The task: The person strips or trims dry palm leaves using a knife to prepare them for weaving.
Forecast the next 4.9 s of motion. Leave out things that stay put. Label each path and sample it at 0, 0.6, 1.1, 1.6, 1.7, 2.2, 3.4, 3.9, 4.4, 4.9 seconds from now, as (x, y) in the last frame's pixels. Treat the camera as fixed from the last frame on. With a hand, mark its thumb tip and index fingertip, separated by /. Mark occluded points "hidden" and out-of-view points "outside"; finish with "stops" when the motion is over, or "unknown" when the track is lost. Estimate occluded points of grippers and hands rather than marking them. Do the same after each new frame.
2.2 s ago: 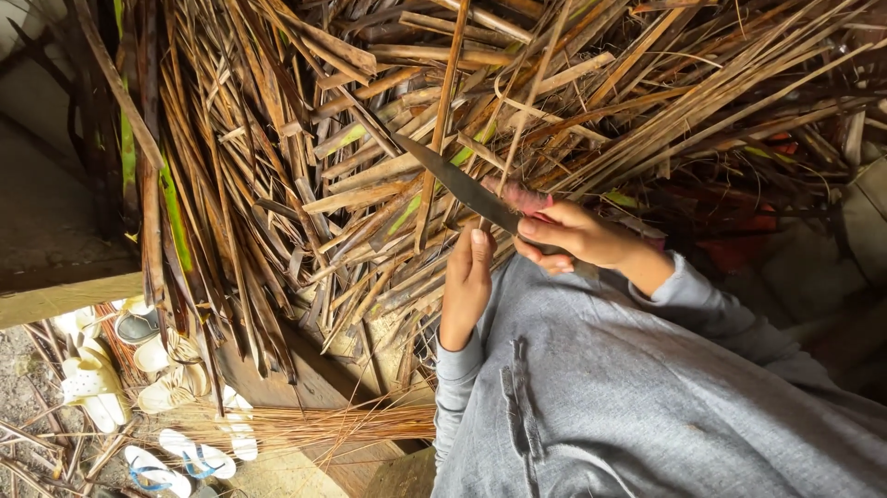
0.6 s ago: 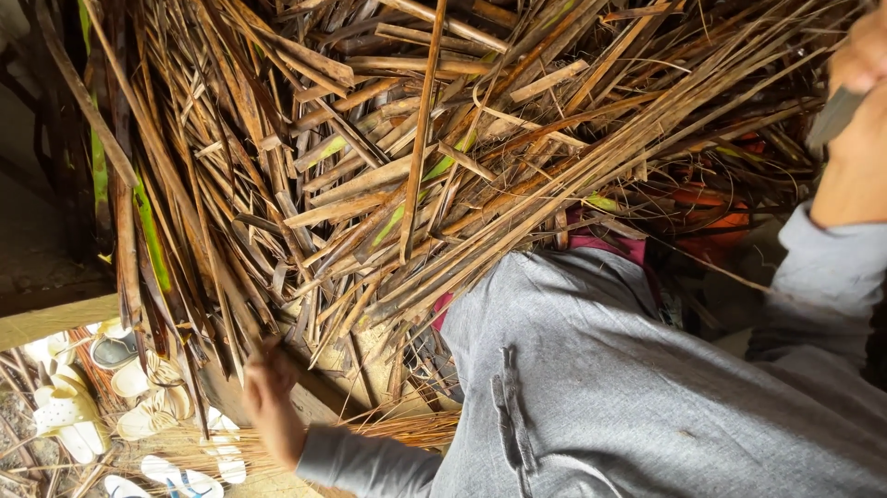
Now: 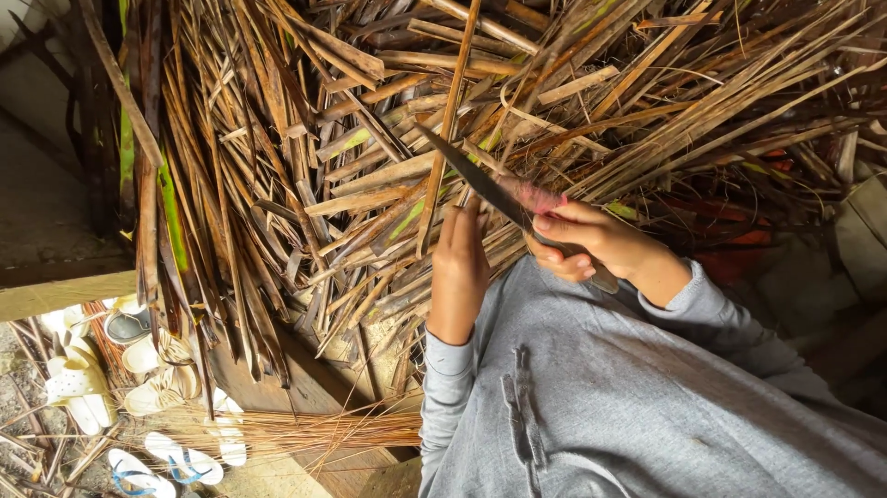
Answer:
long-bladed knife: (507, 205) (515, 191) (557, 115) (695, 64) (738, 52) (830, 99) (626, 72) (730, 43) (511, 192) (548, 145)
thin tan palm leaf rib: (502, 159) (533, 163) (534, 174) (536, 173) (542, 174) (549, 205) (505, 203) (475, 198) (514, 171) (530, 146)
left hand: (486, 221)/(486, 204) (499, 225)/(498, 210) (480, 252)/(481, 247) (375, 287)/(373, 273) (342, 296)/(341, 284) (271, 334)/(270, 323) (390, 291)/(399, 309) (313, 294)/(307, 291) (481, 237)/(477, 214) (452, 243)/(456, 227)
right hand: (541, 226)/(520, 243) (536, 209)/(535, 245) (584, 143)/(573, 155) (701, 70)/(687, 42) (745, 48)/(746, 50) outside/(843, 40) (641, 113)/(609, 75) (725, 78)/(726, 15) (538, 213)/(517, 220) (570, 166)/(537, 160)

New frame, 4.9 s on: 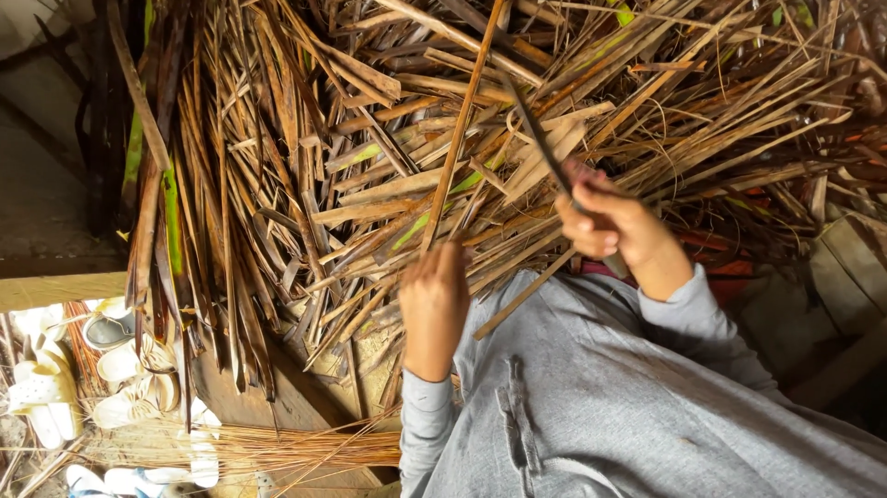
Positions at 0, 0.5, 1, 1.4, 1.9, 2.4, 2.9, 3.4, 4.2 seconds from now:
long-bladed knife: (554, 166) (524, 216) (732, 94) (499, 225) (702, 117) (581, 136) (501, 225) (651, 108) (631, 116)
thin tan palm leaf rib: (538, 166) (575, 153) (508, 165) (529, 161) (498, 207) (511, 209) (518, 199) (500, 197) (498, 216)
left hand: (460, 254)/(464, 238) (500, 239)/(509, 239) (464, 255)/(476, 250) (474, 249)/(483, 244) (454, 260)/(463, 253) (472, 258)/(482, 262) (479, 245)/(487, 236) (458, 255)/(468, 242) (462, 268)/(473, 266)
right hand: (574, 187)/(543, 180) (556, 236)/(517, 216) (728, 84)/(712, 50) (534, 237)/(504, 231) (695, 120)/(686, 118) (597, 158)/(567, 137) (528, 245)/(498, 233) (654, 104)/(636, 122) (631, 139)/(611, 115)

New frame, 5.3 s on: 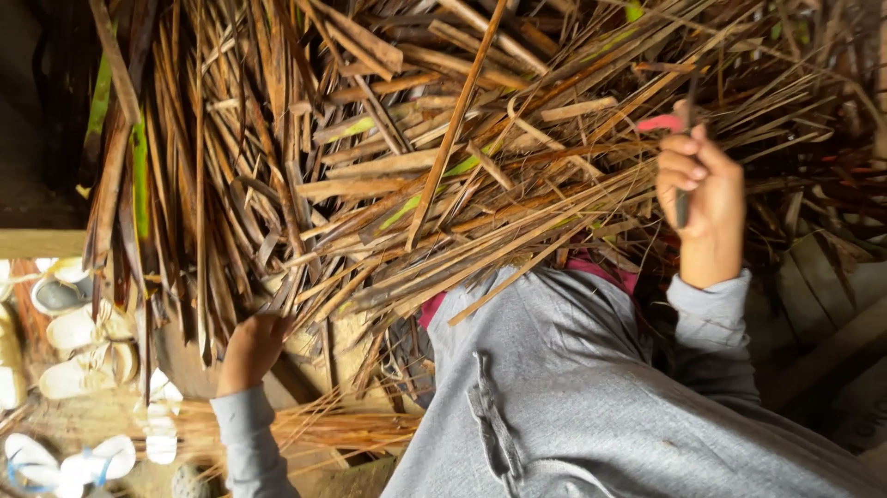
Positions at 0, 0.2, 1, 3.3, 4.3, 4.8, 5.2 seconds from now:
long-bladed knife: (687, 125) (661, 125) (493, 218) hidden (488, 220) (474, 218) (584, 131)
long orange-brown palm leaf: (455, 125) (455, 125) (541, 92) (535, 194) (612, 132) (568, 124) (599, 111)
left hand: (290, 323)/(295, 336) (386, 250)/(376, 233) (474, 225)/(484, 236) (334, 247)/(340, 233) (471, 240)/(479, 226) (468, 247)/(473, 231) (431, 278)/(436, 276)
right hand: (693, 128)/(677, 110) (662, 141)/(652, 126) (509, 242)/(499, 254) unknown

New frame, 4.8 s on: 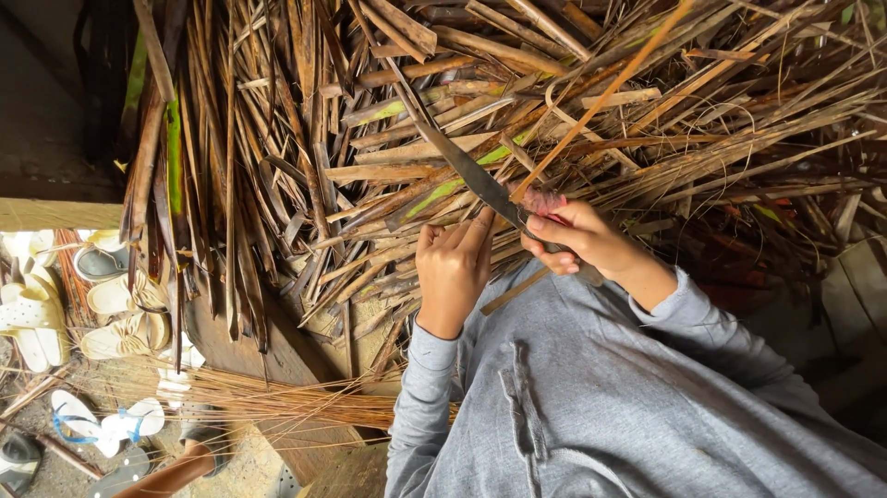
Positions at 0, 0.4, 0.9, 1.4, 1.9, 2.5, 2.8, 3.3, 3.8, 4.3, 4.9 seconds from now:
long-bladed knife: (496, 198) (619, 109) (870, 93) (675, 150) (513, 198) (589, 126) (647, 99) (806, 49) outside (532, 186) (648, 129)
long orange-brown palm leaf: (603, 100) (638, 87) (621, 145) (587, 185) (570, 104) (566, 149) (588, 139) (617, 140) (605, 148) (575, 134) (602, 142)
left hand: (489, 227)/(495, 211) (449, 257)/(454, 256) (307, 282)/(318, 268) (313, 258)/(310, 234) (500, 202)/(510, 228) (492, 218)/(499, 249) (469, 228)/(463, 258) (399, 252)/(394, 276) (275, 265)/(293, 278) (520, 194)/(527, 195) (492, 208)/(513, 186)
right hand: (532, 224)/(530, 242) (627, 121)/(626, 139) outside unknown

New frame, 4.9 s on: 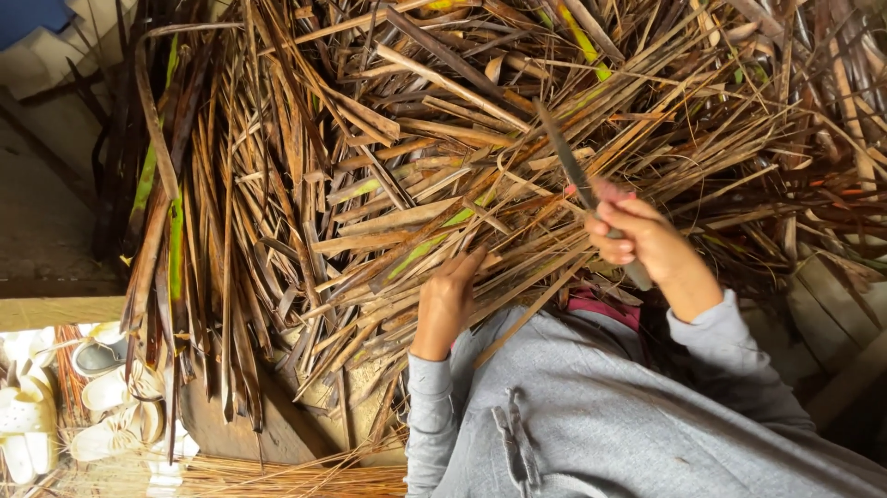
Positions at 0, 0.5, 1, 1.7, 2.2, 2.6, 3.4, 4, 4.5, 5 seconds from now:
long-bladed knife: (588, 194) (516, 233) (529, 210) (516, 230) (569, 185) (617, 136) (649, 140) (490, 224) (698, 74) outside
long orange-brown palm leaf: (554, 208) (534, 195) (549, 167) (553, 186) (548, 207) (525, 179) (552, 180) (513, 183) (581, 151) (529, 214)
left hand: (470, 273)/(485, 252) (503, 246)/(505, 234) (493, 241)/(496, 240) (510, 241)/(506, 235) (466, 266)/(477, 259) (322, 277)/(330, 267) (401, 275)/(410, 260) (454, 248)/(466, 237) (380, 282)/(397, 266) (257, 287)/(261, 294)
right hand: (593, 203)/(580, 196) (528, 241)/(513, 235) (536, 218)/(520, 215) (529, 236)/(510, 230) (575, 192)/(557, 186) (622, 156)/(622, 136) (650, 149)/(652, 137) (498, 236)/(493, 250) (706, 103)/(701, 63) outside

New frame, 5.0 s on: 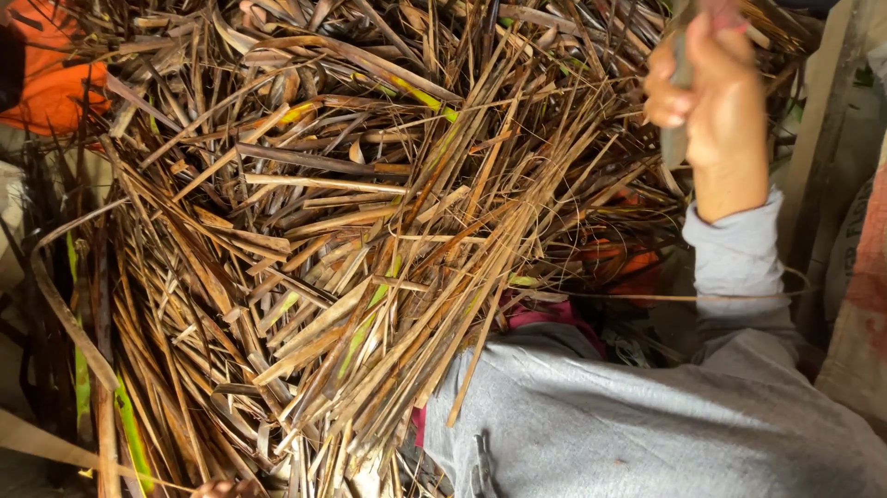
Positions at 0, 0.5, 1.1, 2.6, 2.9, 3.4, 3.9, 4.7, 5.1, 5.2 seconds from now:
long-bladed knife: (679, 62) (424, 259) (427, 243) (441, 287) (444, 255) (494, 191) (433, 286) (471, 223) (567, 93) (528, 138)
long orange-brown palm leaf: (443, 284) (214, 418) (410, 294) (420, 236) (430, 240) (402, 273) (440, 251) (455, 260) (416, 293) (401, 291)
left hand: (231, 453)/(237, 459) (241, 394)/(249, 399) (411, 317)/(409, 308) (421, 293)/(441, 294) (432, 300)/(450, 302) (404, 333)/(423, 332) (427, 299)/(440, 297) (444, 314)/(453, 311) (406, 357)/(415, 344) (400, 353)/(404, 343)
right hand: (684, 29)/(673, 26) (449, 264)/(418, 233) (437, 258)/(417, 246) (460, 292)/(449, 296) (452, 263)/(438, 270) (499, 197)/(480, 177) (455, 294)/(443, 303) (476, 222)/(466, 222) (563, 107)/(560, 98) (533, 155)/(513, 138)

